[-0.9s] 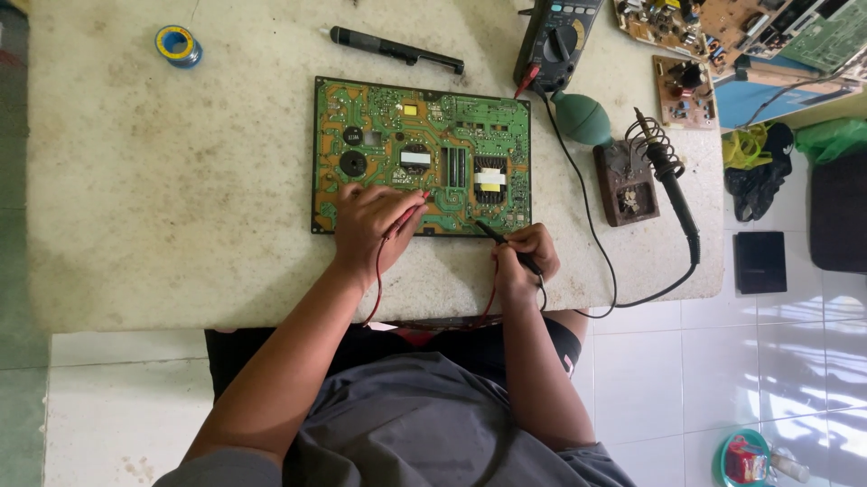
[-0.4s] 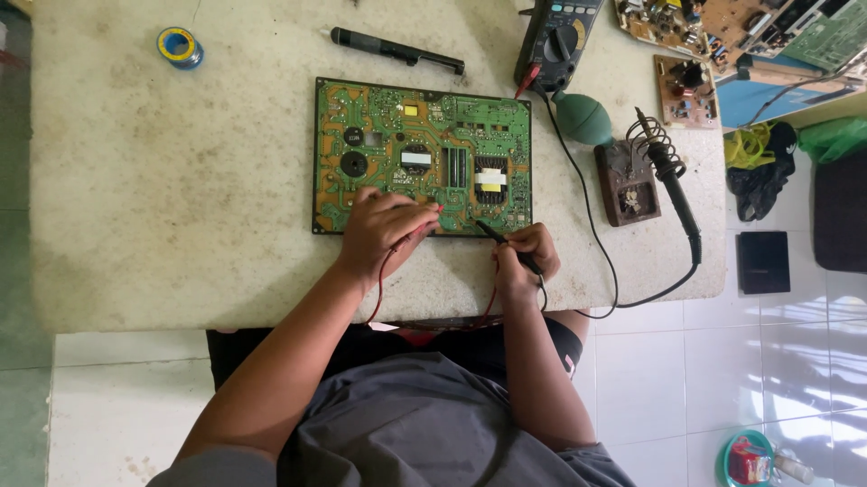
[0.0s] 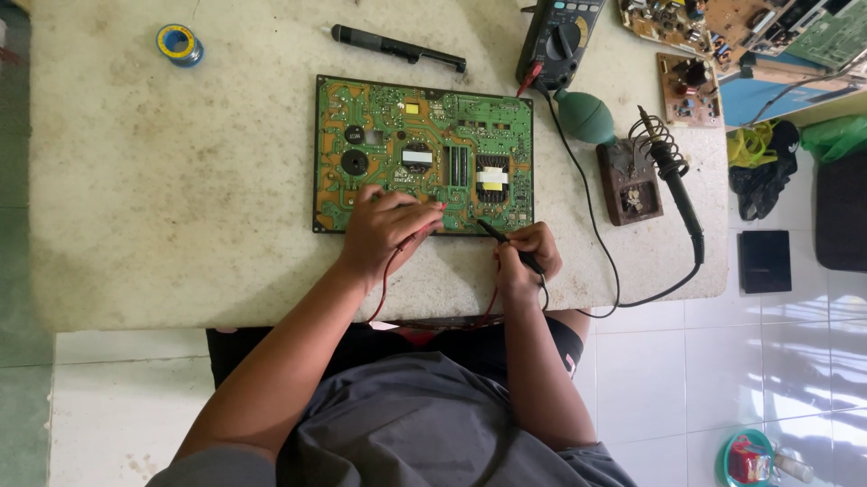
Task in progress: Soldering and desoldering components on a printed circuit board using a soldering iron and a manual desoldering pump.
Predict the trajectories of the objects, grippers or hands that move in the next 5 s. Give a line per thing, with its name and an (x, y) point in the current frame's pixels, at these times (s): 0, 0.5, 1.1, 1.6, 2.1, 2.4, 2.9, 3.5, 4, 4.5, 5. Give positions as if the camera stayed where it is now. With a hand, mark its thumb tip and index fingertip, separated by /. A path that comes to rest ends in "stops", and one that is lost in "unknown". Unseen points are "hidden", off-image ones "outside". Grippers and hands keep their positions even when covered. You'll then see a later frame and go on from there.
black multimeter probe: (507, 242) (506, 241) (484, 230) (483, 230) (482, 230) (483, 229) (483, 229) (484, 230) (483, 230) (496, 245) (493, 244)
right hand: (509, 246)/(515, 251) (507, 243)/(516, 251) (482, 231)/(488, 236) (482, 231)/(488, 236) (482, 232)/(487, 237) (480, 232)/(487, 236) (479, 231)/(488, 237) (481, 231)/(488, 237) (479, 232)/(488, 236) (500, 243)/(508, 253) (495, 243)/(503, 250)

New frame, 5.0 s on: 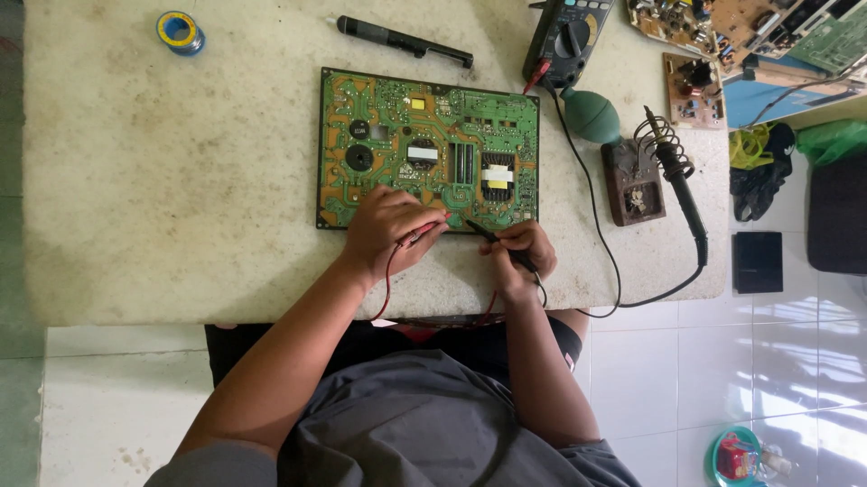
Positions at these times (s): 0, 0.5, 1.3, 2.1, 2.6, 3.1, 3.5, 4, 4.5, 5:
black multimeter probe: (497, 242) (495, 240) (495, 241) (494, 240) (493, 240) (495, 239) (545, 211) (552, 201) (549, 201) (574, 196)
right hand: (500, 241)/(507, 249) (495, 240)/(501, 248) (493, 241)/(501, 249) (496, 242)/(502, 248) (494, 241)/(502, 248) (499, 239)/(505, 244) (544, 214)/(549, 224) (552, 204)/(555, 213) (550, 205)/(550, 207) (569, 199)/(579, 204)

